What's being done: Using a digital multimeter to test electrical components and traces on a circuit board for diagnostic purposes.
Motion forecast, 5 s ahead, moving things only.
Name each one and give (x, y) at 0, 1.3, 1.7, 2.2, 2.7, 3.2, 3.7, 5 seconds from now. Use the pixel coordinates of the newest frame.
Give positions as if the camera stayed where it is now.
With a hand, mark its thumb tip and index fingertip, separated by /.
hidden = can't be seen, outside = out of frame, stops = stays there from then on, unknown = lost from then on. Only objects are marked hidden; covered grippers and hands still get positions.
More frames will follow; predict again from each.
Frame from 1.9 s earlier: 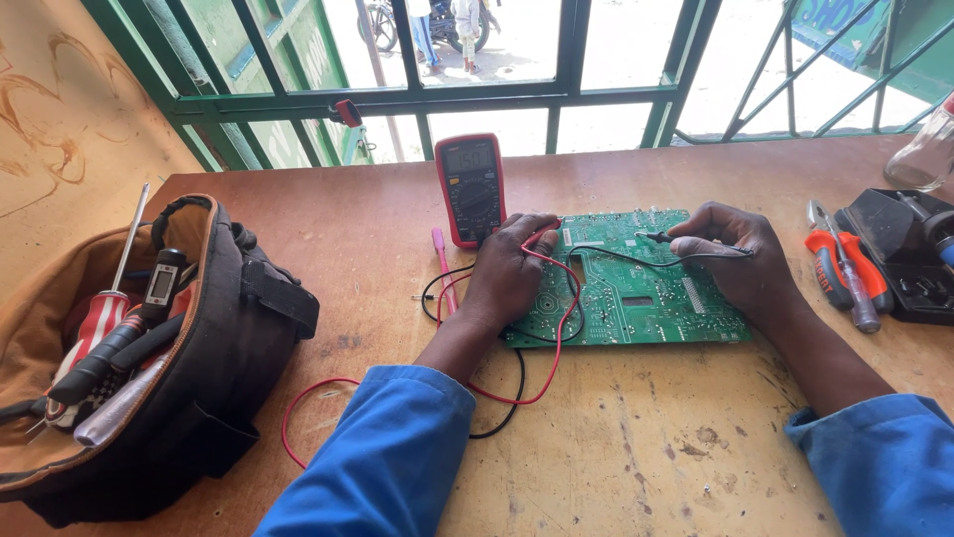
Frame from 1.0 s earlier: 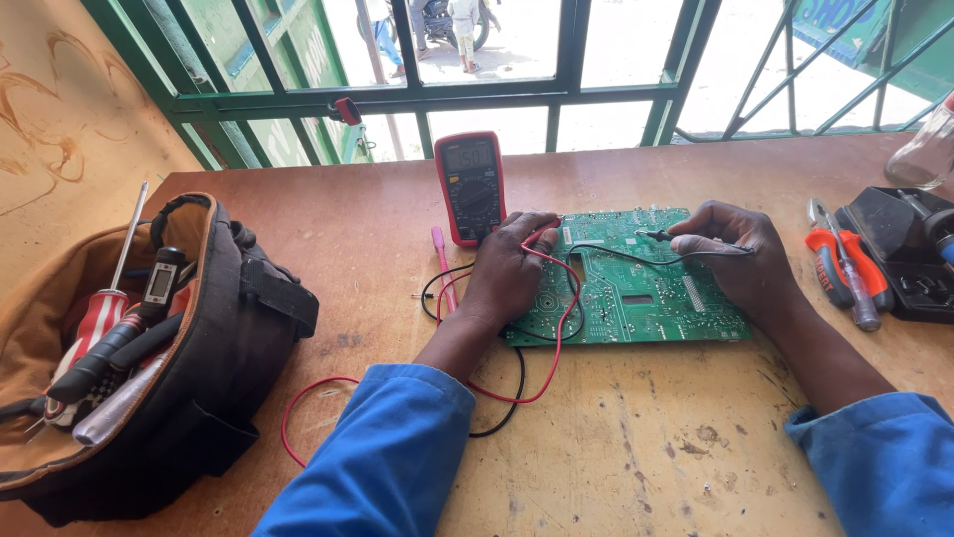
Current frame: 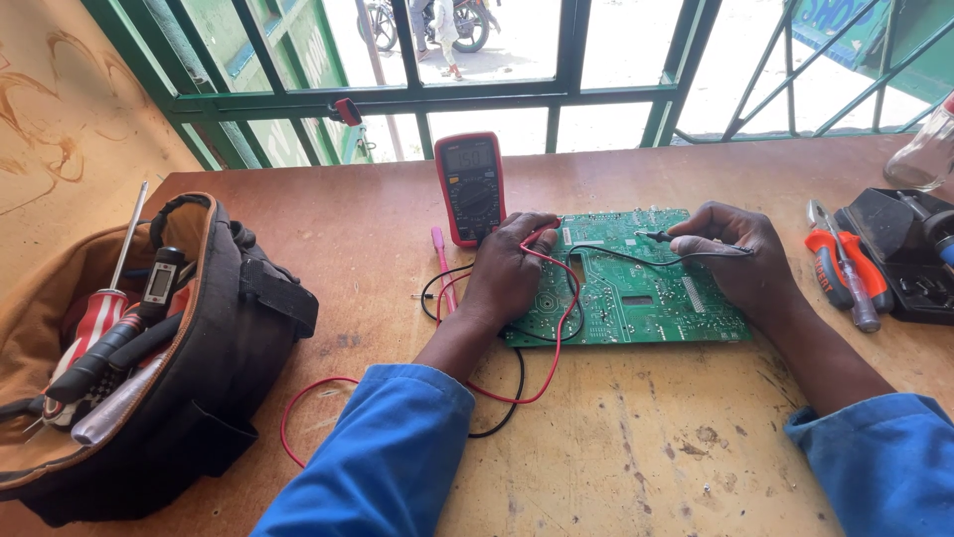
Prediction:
black multimeter test probe: (698, 234) (723, 222) (710, 224) stops
right hand: (673, 242)/(671, 241) (706, 225)/(691, 232) (684, 228)/(675, 237) stops

